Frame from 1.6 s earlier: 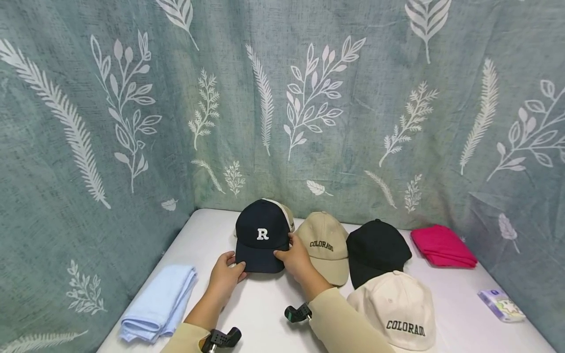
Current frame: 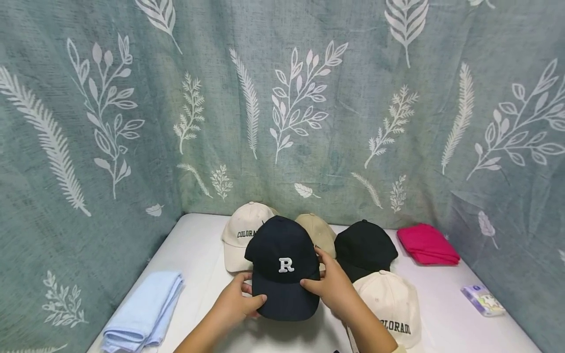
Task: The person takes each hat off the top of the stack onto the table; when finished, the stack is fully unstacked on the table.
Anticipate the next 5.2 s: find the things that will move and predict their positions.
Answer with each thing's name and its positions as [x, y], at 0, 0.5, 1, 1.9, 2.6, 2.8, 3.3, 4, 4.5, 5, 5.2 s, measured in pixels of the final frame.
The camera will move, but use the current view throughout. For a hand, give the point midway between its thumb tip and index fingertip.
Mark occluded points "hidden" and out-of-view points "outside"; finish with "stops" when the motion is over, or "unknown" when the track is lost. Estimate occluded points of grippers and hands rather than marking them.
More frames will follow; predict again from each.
navy cap with white R: [284, 268] [301, 282] [308, 292] [313, 294] [313, 299] [315, 299] [300, 297] stops
left hand: [269, 282] [283, 297] [289, 308] [291, 304] [292, 309] [291, 306] [286, 301] [243, 267] [231, 258] stops
right hand: [312, 260] [329, 274] [335, 286] [337, 288] [340, 292] [341, 291] [341, 283] [319, 248] [290, 227] [270, 225] [273, 225]

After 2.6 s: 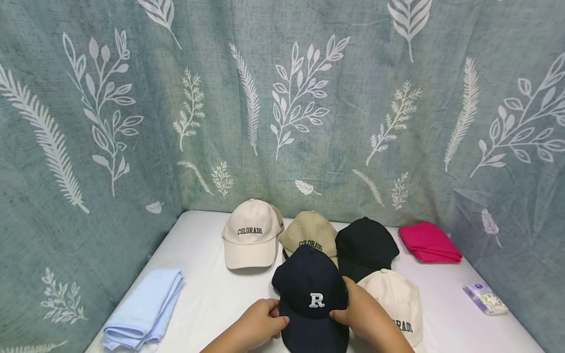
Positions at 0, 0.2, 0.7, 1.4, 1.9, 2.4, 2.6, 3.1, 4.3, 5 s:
navy cap with white R: [313, 298] [314, 298] [306, 287] stops
cream Colorado cap: [250, 233] [250, 233] [250, 233] [250, 233] [250, 233] [250, 233] [250, 233] [247, 233] [244, 235] [239, 242]
left hand: [292, 307] [292, 304] [286, 299] [243, 264] [231, 255] [233, 252] [232, 252] stops
right hand: [341, 291] [342, 289] [342, 281] [320, 246] [290, 225] [270, 222] [273, 223] [275, 229] [270, 235] [265, 241]

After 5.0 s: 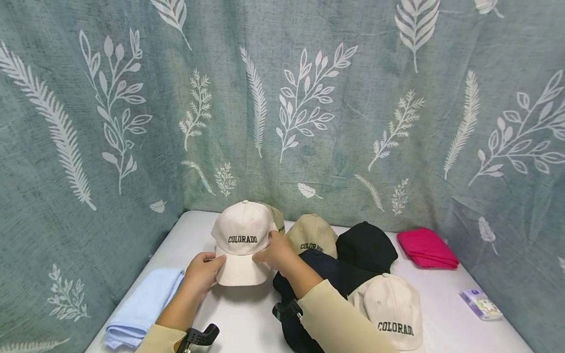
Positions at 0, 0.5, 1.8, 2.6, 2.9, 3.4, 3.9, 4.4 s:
cream Colorado cap: [243, 243] [243, 248] [240, 291] [241, 300] stops
left hand: [231, 253] [230, 253] [228, 289] [225, 298] [226, 301] [226, 302] [223, 287] [219, 267]
right hand: [269, 242] [270, 246] [267, 290] [267, 304] [267, 305] [270, 306] [276, 296] [282, 282]

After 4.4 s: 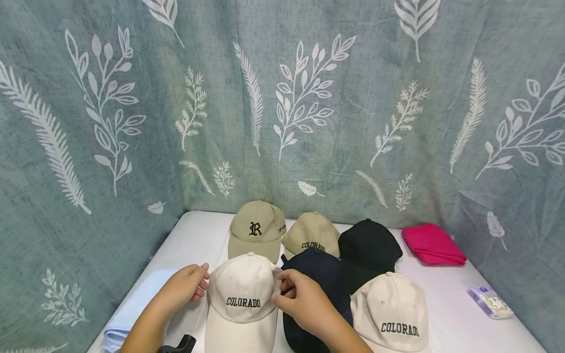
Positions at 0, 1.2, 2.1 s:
left hand: [218, 268] [237, 231] unknown
right hand: [281, 284] [281, 227] unknown

